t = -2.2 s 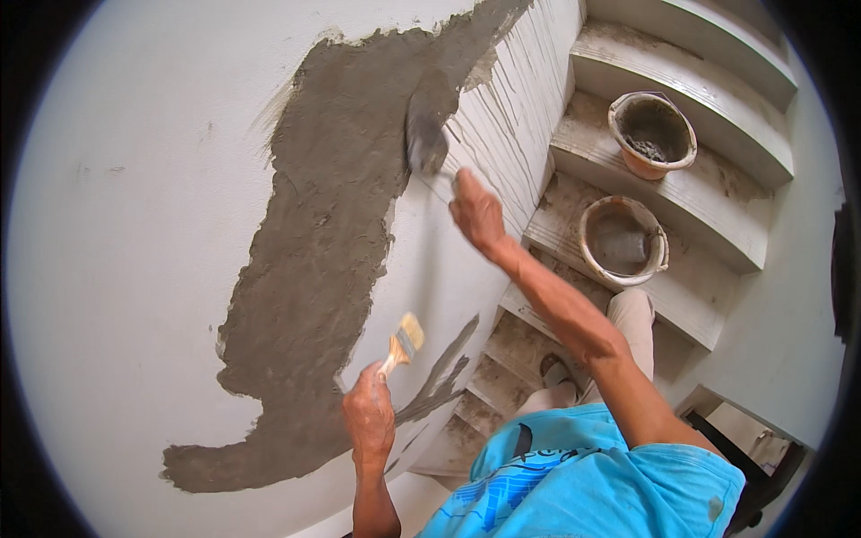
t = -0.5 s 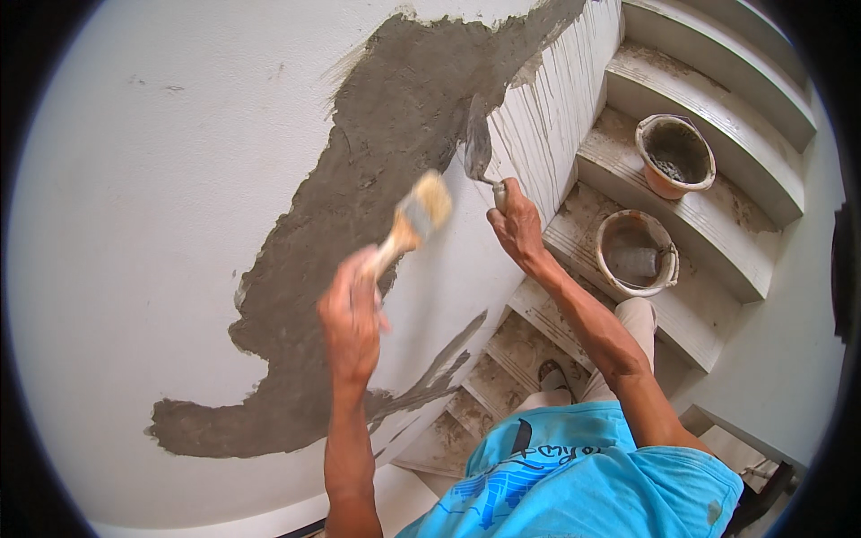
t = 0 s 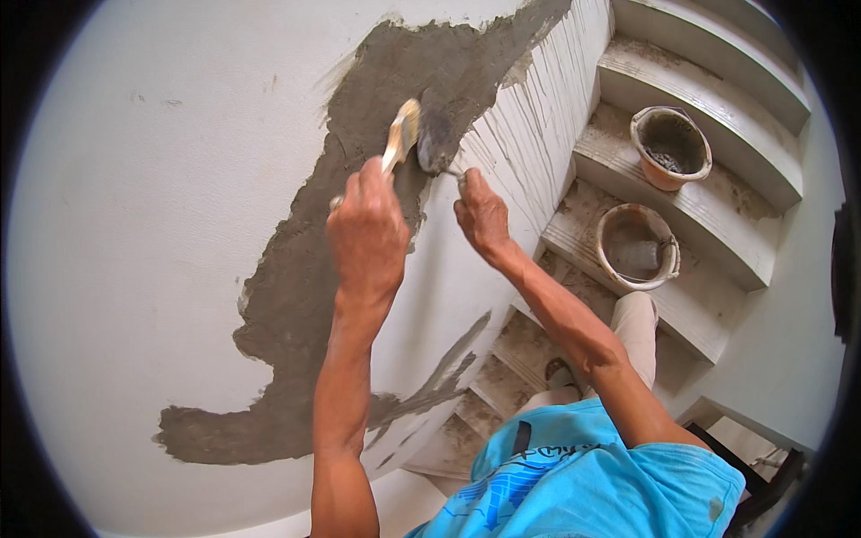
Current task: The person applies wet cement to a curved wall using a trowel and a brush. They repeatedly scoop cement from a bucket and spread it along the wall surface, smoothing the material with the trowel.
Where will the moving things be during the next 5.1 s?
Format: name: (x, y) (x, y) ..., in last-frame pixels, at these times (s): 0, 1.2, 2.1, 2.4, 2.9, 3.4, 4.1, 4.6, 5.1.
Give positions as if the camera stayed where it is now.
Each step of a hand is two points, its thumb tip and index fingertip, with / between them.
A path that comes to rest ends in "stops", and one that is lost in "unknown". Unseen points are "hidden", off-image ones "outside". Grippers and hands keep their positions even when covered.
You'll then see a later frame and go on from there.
metal trowel with pale handle: (435, 148) (405, 210) (459, 148) (446, 207) (453, 216) (457, 218) (471, 182) (479, 186) (455, 176)
wooden-handled paintbrush: (400, 139) (417, 419) (444, 462) (445, 462) (446, 461) (450, 461) (450, 460) (450, 462) hidden
left hand: (383, 180)/(381, 164) (405, 432)/(405, 428) (429, 468)/(433, 471) (433, 471)/(437, 472) (431, 465)/(436, 467) (434, 468)/(439, 468) stops
right hand: (467, 199)/(471, 187) (457, 242)/(456, 234) (486, 203)/(487, 189) (484, 239)/(484, 226) (489, 253)/(490, 240) (490, 253)/(493, 239) (489, 234)/(495, 220) (489, 239)/(497, 225) (476, 226)/(480, 208)

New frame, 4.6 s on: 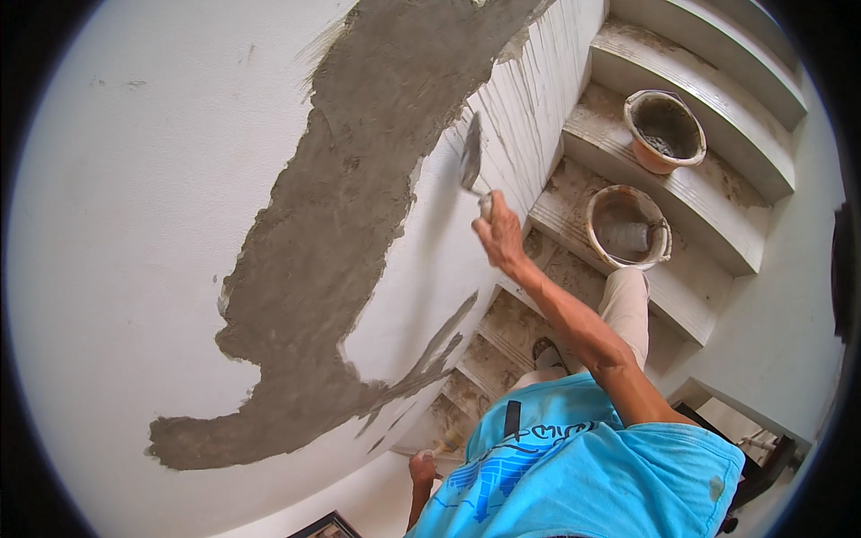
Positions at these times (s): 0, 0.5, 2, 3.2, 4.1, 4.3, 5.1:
metal trowel with pale handle: (471, 164) (446, 153) (408, 167) (467, 121) (458, 145) (427, 216) (518, 77)
wooden-handled paintbrush: (443, 447) hidden (455, 456) hidden hidden hidden (470, 423)
left hand: (430, 452)/(433, 451) (431, 454)/(435, 454) (443, 447)/(446, 450) (461, 450)/(463, 455) (461, 443)/(464, 448) (462, 441)/(464, 444) (455, 435)/(460, 435)
right hand: (481, 219)/(489, 205) (468, 206)/(473, 187) (465, 198)/(463, 186) (482, 176)/(493, 165) (477, 204)/(485, 192) (460, 268)/(465, 246) (529, 133)/(538, 126)

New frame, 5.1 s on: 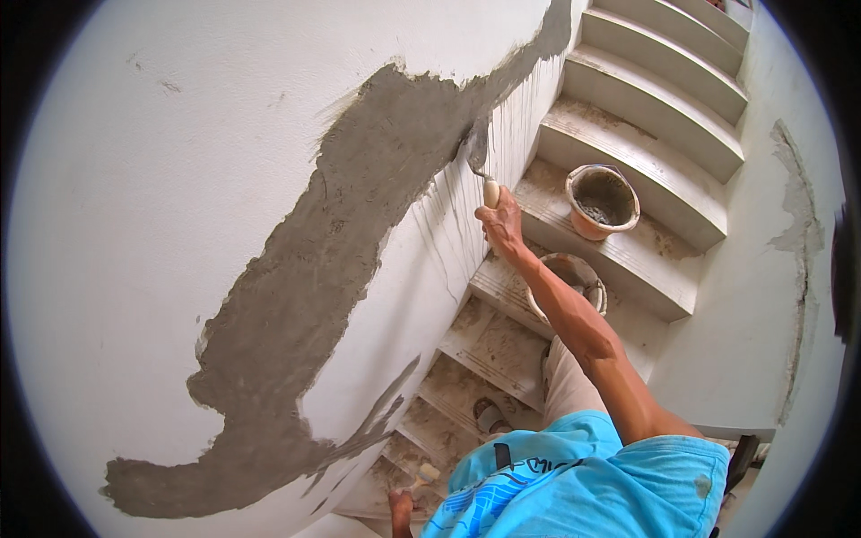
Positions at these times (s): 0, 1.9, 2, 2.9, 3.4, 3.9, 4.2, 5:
metal trowel with pale handle: (479, 156) (506, 317) (508, 312) (590, 296) (596, 309) (596, 303) (585, 306) (452, 250)
wooden-handled paintbrush: (421, 479) (418, 386) (420, 378) (544, 290) (554, 282) (559, 281) (560, 267) (394, 177)
left hand: (407, 491)/(412, 491) (395, 419)/(400, 415) (396, 413)/(401, 409) (531, 293)/(525, 295) (549, 287)/(550, 282) (550, 286)/(551, 283) (537, 279)/(545, 285) (364, 216)/(361, 200)
right hand: (483, 208)/(491, 202) (523, 362)/(525, 348) (525, 358)/(528, 345) (575, 335)/(575, 328) (583, 349)/(584, 338) (582, 340)/(583, 330) (576, 343)/(577, 332) (470, 314)/(474, 285)

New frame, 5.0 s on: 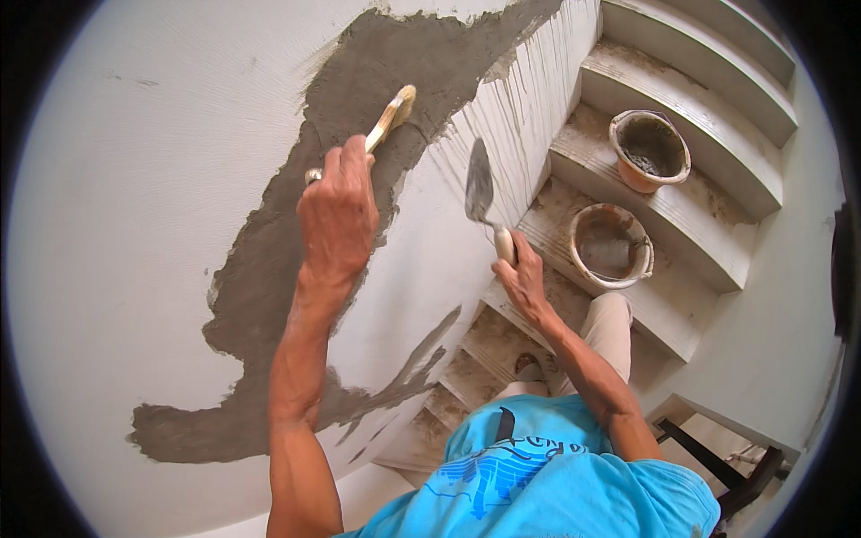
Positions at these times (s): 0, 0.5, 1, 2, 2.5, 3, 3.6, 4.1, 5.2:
metal trowel with pale handle: (479, 195) (378, 213) (393, 191) (428, 124) (429, 136) (427, 132) (422, 151) (430, 149) (369, 213)
wooden-handled paintbrush: (390, 118) (329, 349) (389, 476) (408, 469) (411, 467) (412, 467) (414, 467) (417, 466) (423, 470)
left hand: (360, 161)/(358, 145) (305, 407)/(302, 389) (374, 482)/(375, 487) (393, 477)/(396, 482) (397, 475)/(398, 478) (398, 472)/(401, 476) (399, 473)/(402, 474) (404, 474)/(406, 476) (409, 476)/(411, 479)
right hand: (498, 263)/(504, 233) (421, 268)/(420, 231) (440, 237)/(443, 224) (460, 199)/(465, 182) (454, 207)/(460, 191) (462, 198)/(467, 181) (460, 209)/(464, 193) (462, 212)/(468, 196) (436, 240)/(434, 230)

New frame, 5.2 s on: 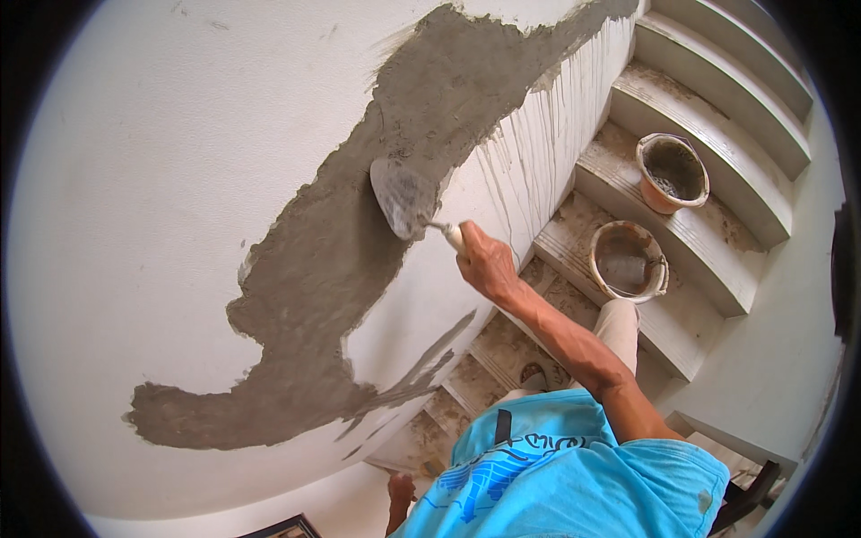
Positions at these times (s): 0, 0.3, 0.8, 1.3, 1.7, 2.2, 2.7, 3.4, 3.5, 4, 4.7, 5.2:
metal trowel with pale handle: (406, 206) (447, 133) (421, 144) (414, 164) (440, 202) (441, 211) (422, 222) (438, 270) (455, 252) (432, 313) (643, 306) (643, 374)
wooden-handled paintbrush: (425, 471) (426, 470) hidden hidden hidden (432, 466) hidden hidden hidden (422, 460) (543, 306) (619, 247)
left hand: (411, 476)/(412, 480) (411, 475)/(414, 480) (414, 475)/(413, 478) (418, 475)/(420, 478) (418, 472)/(420, 478) (415, 471)/(420, 476) (419, 469)/(423, 475) (415, 471)/(417, 476) (415, 467)/(419, 474) (412, 457)/(414, 466) (515, 313)/(518, 319) (608, 247)/(608, 243)
right hand: (470, 240)/(470, 229) (484, 205)/(487, 189) (471, 212)/(474, 198) (468, 218)/(468, 206) (488, 243)/(489, 234) (485, 253)/(486, 242) (471, 262)/(472, 251) (474, 309)/(477, 293) (482, 301)/(487, 286) (474, 344)/(475, 327) (619, 362)/(624, 353) (621, 415)/(629, 404)

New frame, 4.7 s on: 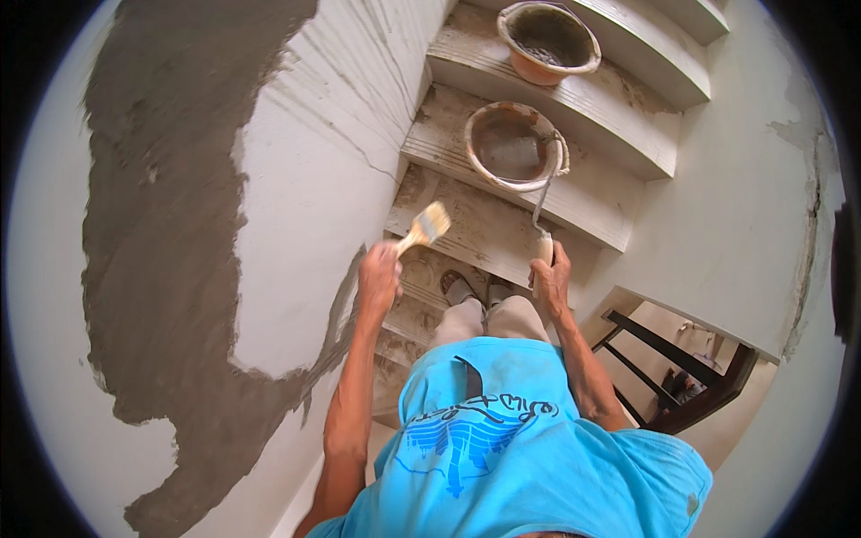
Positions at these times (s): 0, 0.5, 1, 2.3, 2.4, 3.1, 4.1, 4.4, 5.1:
metal trowel with pale handle: (545, 192) (567, 262) (564, 288) (459, 217) (446, 211) (208, 208) (233, 212) (236, 122) (222, 219)
wooden-handled paintbrush: (424, 229) (499, 132) (507, 127) (76, 316) (95, 332) (357, 445) (360, 435) (363, 430) (365, 427)
left hand: (393, 248)/(401, 252) (485, 135)/(485, 131) (499, 132)/(497, 129) (73, 408)/(65, 380) (108, 445)/(99, 417) (337, 460)/(341, 462) (342, 447)/(348, 448) (346, 444)/(351, 446) (347, 439)/(354, 442)
right hand: (535, 262)/(538, 249) (557, 313)/(562, 298) (553, 332)/(559, 321) (501, 277)/(496, 252) (484, 266)/(477, 234) (303, 227)/(256, 189) (313, 240)/(275, 204) (304, 195)/(273, 145) (305, 246)/(261, 214)

